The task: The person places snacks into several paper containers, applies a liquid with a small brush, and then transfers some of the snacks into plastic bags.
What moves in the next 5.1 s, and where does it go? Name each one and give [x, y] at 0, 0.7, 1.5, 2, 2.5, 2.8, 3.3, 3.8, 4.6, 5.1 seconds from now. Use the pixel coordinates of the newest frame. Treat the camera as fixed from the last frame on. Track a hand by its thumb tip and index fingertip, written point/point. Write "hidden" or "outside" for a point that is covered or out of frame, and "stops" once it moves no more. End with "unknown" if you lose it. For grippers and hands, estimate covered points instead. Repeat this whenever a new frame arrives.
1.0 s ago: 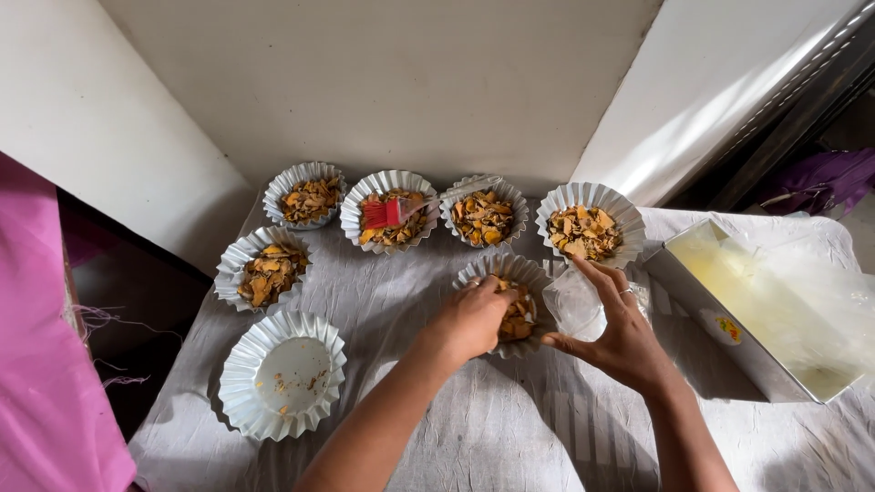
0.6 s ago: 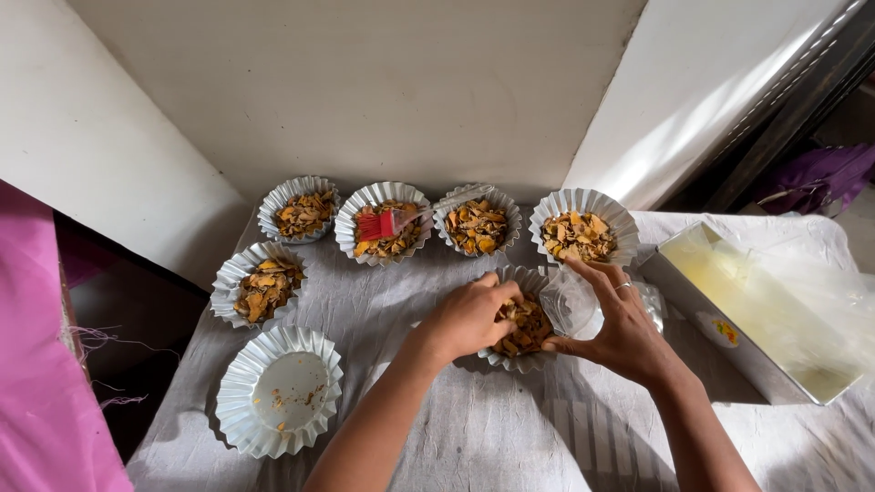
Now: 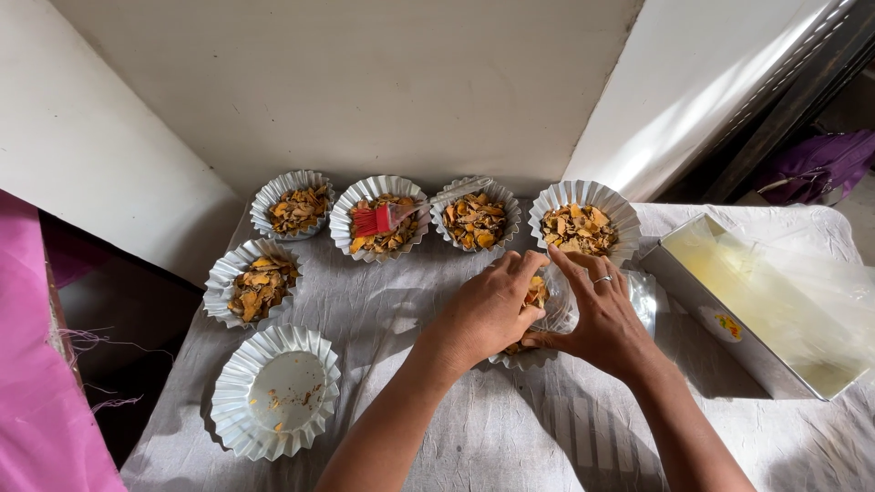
clear plastic bag: [562, 301] [566, 300] [585, 297] [574, 303] [548, 302] [557, 303] [561, 306] [561, 307] [569, 292] [565, 295]
handful of orange snack chips: hidden hidden [520, 300] [518, 291] [530, 290] [539, 290] [541, 289] [551, 303] hidden hidden
left hand: [537, 313]/[542, 266] [539, 296]/[562, 270] [503, 331]/[519, 298] [509, 303]/[522, 286] [521, 301]/[529, 280] [545, 294]/[549, 266] [540, 287]/[562, 259] [526, 275]/[543, 263] [543, 408]/[545, 429] [512, 335]/[511, 300]
right hand: [523, 349]/[549, 247] [527, 341]/[567, 245] [549, 332]/[592, 239] [537, 345]/[578, 252] [524, 340]/[548, 250] [519, 338]/[561, 250] [518, 332]/[566, 247] [520, 341]/[574, 252] [538, 316]/[581, 246] [531, 318]/[577, 246]

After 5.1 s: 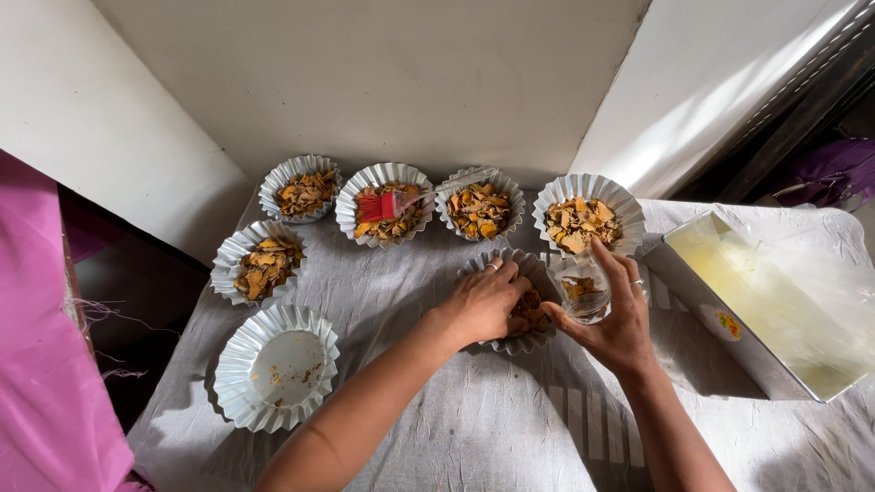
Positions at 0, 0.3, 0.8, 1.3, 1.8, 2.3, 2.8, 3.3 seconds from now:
handful of orange snack chips: [526, 303] [521, 302] [512, 277] hidden hidden hidden hidden hidden
left hand: [522, 325]/[522, 290] [514, 326]/[515, 291] [509, 279]/[518, 275] [557, 288]/[569, 258] [601, 338]/[558, 291] [569, 303]/[567, 314] [491, 311]/[516, 283] [508, 318]/[513, 294]
right hand: [543, 308]/[595, 237] [541, 313]/[587, 236] [535, 322]/[572, 240] [530, 323]/[571, 244] [541, 315]/[593, 238] [538, 318]/[594, 237] [543, 313]/[598, 235] [533, 324]/[582, 240]

